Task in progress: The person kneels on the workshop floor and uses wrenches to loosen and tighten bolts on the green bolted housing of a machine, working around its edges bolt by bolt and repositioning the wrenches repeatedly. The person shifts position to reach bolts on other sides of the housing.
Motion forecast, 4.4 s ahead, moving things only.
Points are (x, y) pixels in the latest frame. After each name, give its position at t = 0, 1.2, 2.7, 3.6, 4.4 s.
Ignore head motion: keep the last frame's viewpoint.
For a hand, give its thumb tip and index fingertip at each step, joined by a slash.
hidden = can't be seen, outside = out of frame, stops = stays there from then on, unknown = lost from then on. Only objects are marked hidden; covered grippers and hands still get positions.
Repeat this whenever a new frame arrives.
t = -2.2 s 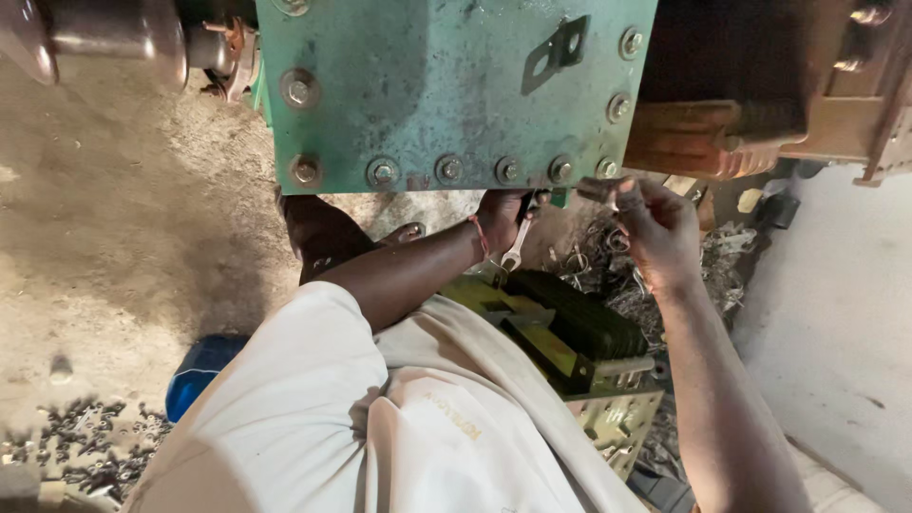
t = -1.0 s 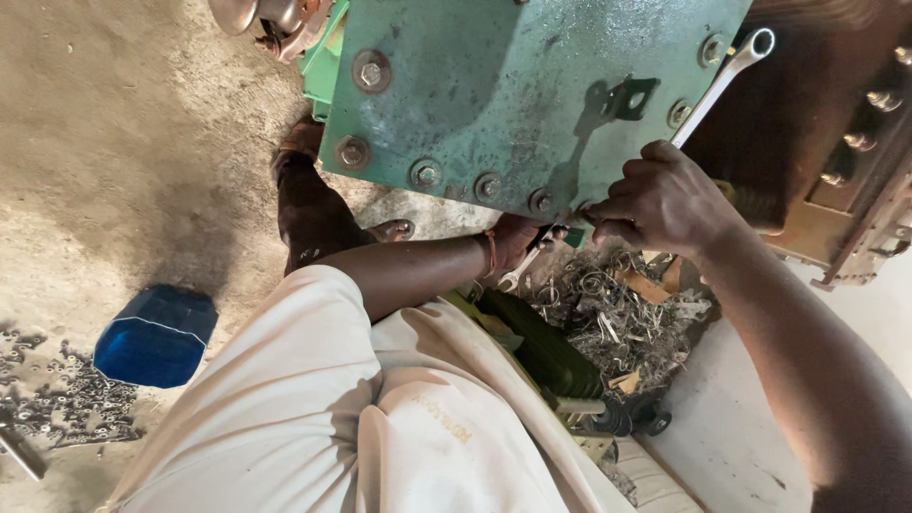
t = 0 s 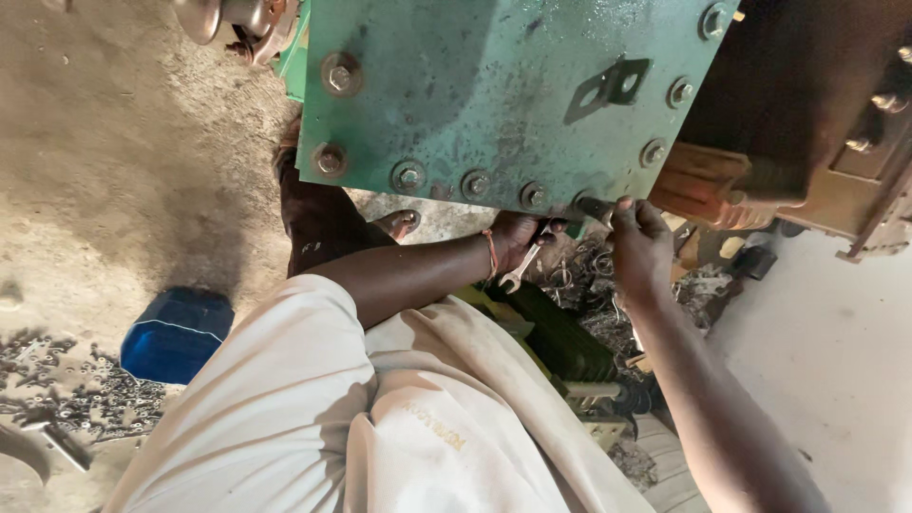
long ring wrench with socket: (617, 256) (690, 128) (679, 256) (698, 146) (704, 176)
right hand: (622, 194)/(609, 217) (601, 243)/(593, 218) (611, 234)/(607, 221) (594, 223)/(583, 206) (602, 224)/(605, 203)

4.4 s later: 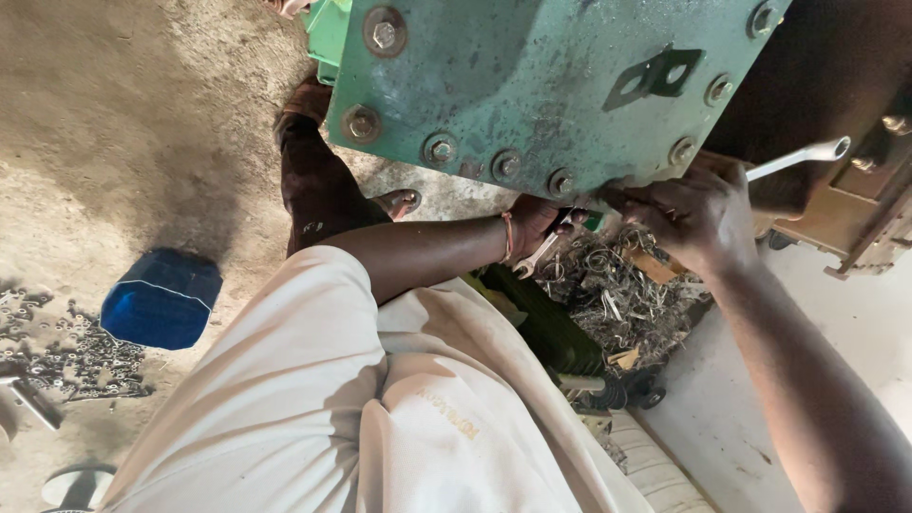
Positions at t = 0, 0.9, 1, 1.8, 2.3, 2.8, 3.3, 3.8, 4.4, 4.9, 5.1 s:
long ring wrench with socket: (741, 177) (732, 198) (729, 210) (575, 288) (714, 245) (747, 170) (744, 157) (637, 298) (731, 192) (587, 289) (647, 301)
right hand: (629, 217)/(634, 196) (640, 197)/(640, 193) (643, 199)/(642, 197) (654, 201)/(620, 213) (646, 211)/(641, 209) (627, 218)/(641, 205) (628, 210)/(633, 201) (710, 220)/(670, 211) (637, 203)/(638, 194) (663, 205)/(642, 208) (713, 231)/(679, 214)

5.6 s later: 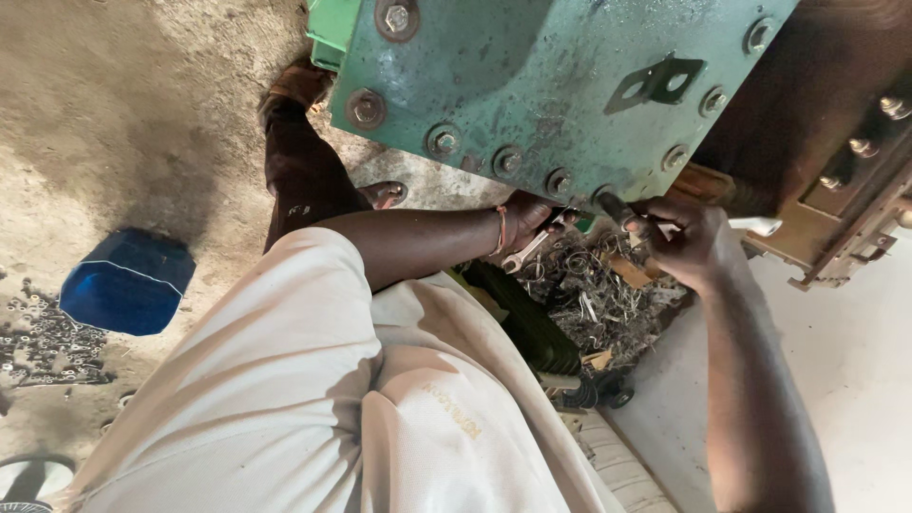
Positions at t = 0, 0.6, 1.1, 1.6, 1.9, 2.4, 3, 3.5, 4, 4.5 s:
long ring wrench with socket: (708, 224) (740, 154) (593, 286) (634, 295) (713, 235) (744, 146) (574, 290) (685, 268) (731, 193) (730, 136)
right hand: (649, 229)/(634, 214) (626, 220)/(626, 206) (622, 223)/(611, 209) (648, 249)/(623, 255) (638, 223)/(633, 217) (617, 226)/(632, 204) (649, 207)/(604, 220) (624, 223)/(625, 230) (617, 237)/(627, 213) (616, 228)/(632, 205)

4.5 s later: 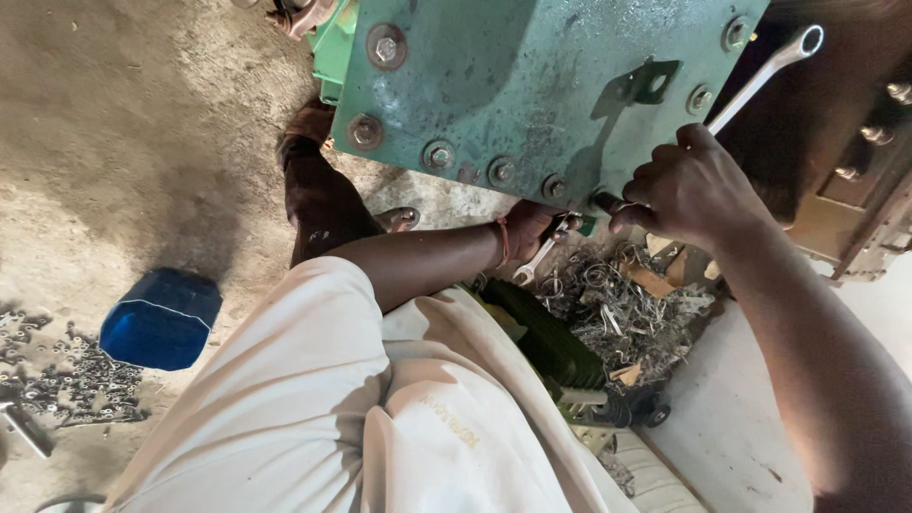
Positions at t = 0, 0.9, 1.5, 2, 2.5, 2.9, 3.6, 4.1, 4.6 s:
small open-ended wrench: (543, 251) (540, 251) (546, 252) (546, 253) (541, 257) (537, 252) (478, 215) (461, 192) (437, 185)
long ring wrench with socket: (720, 123) (669, 238) (732, 140) (721, 205) (685, 265) (626, 231) (605, 324) (570, 313) (551, 296)
left hand: (584, 199)/(584, 198) (577, 197)/(579, 195) (585, 202)/(583, 204) (585, 201)/(584, 200) (579, 202)/(575, 199) (575, 197)/(577, 198) (524, 158)/(518, 177) (516, 144)/(504, 156) (474, 120)/(470, 139)
right hand: (618, 222)/(632, 200) (680, 201)/(651, 228) (623, 223)/(642, 207) (632, 210)/(642, 212) (629, 200)/(628, 226) (630, 197)/(623, 220) (653, 272)/(620, 279) (600, 288)/(565, 296) (576, 288)/(538, 306)

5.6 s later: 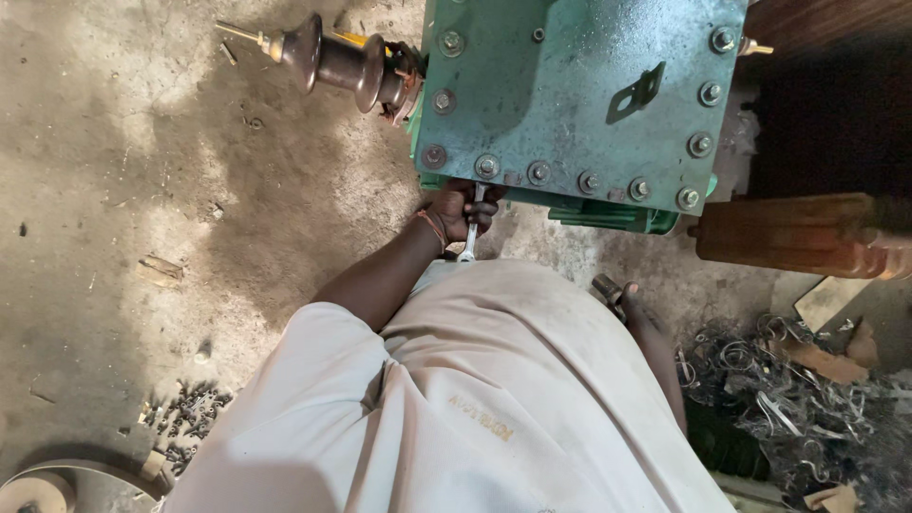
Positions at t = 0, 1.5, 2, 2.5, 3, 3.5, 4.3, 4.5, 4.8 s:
small open-ended wrench: (473, 225) (499, 228) (469, 224) (520, 234) (563, 229) (570, 237) (587, 263) (589, 264) (593, 269)
long ring wrench with socket: (613, 296) (598, 308) (598, 301) (615, 299) (634, 338) (686, 365) (776, 181) (765, 153) (771, 171)
left hand: (477, 168)/(492, 182) (517, 173)/(520, 186) (462, 179)/(479, 184) (533, 231)/(541, 236) (584, 203)/(598, 215) (599, 204)/(614, 215) (623, 220)/(640, 232) stops
right hand: (635, 281)/(615, 310) (615, 296)/(590, 323) (616, 291)/(591, 319) (627, 296)/(604, 306) (645, 338)/(623, 341) (680, 317)/(670, 309) (668, 220)/(672, 208) (666, 213)/(667, 199) (671, 220)/(682, 204)

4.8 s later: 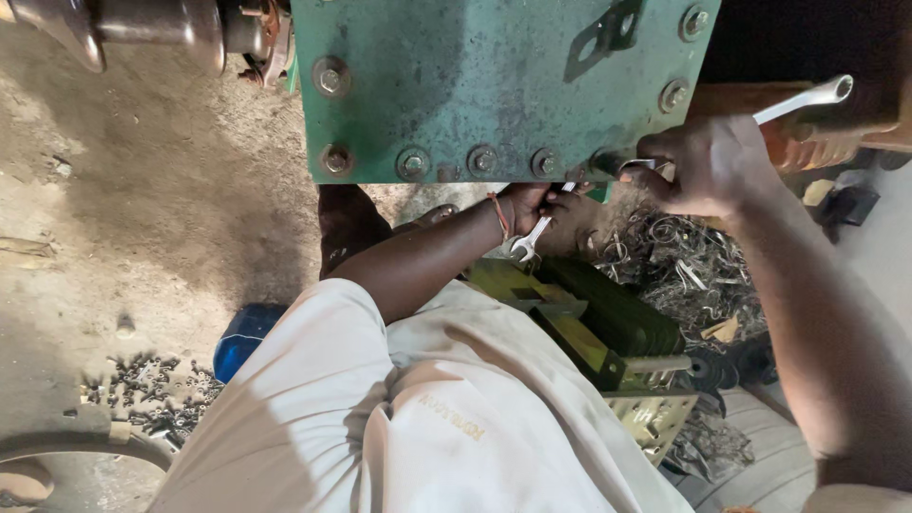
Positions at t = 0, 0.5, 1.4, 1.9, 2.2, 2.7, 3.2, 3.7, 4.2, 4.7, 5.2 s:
small open-ended wrench: (543, 222) (545, 226) (507, 257) (232, 211) outside outside (269, 41) (278, 51) outside outside outside
long ring wrench with socket: (744, 123) (731, 166) (604, 326) (541, 406) (482, 388) (377, 313) (377, 78) (388, 27) (353, 36) (277, 47) (267, 238)
left hand: (577, 164)/(588, 172) (574, 164)/(579, 177) (536, 219)/(548, 227) (272, 151)/(264, 164) outside outside outside outside outside outside outside
right hand: (629, 181)/(641, 156) (620, 162)/(647, 182) unknown

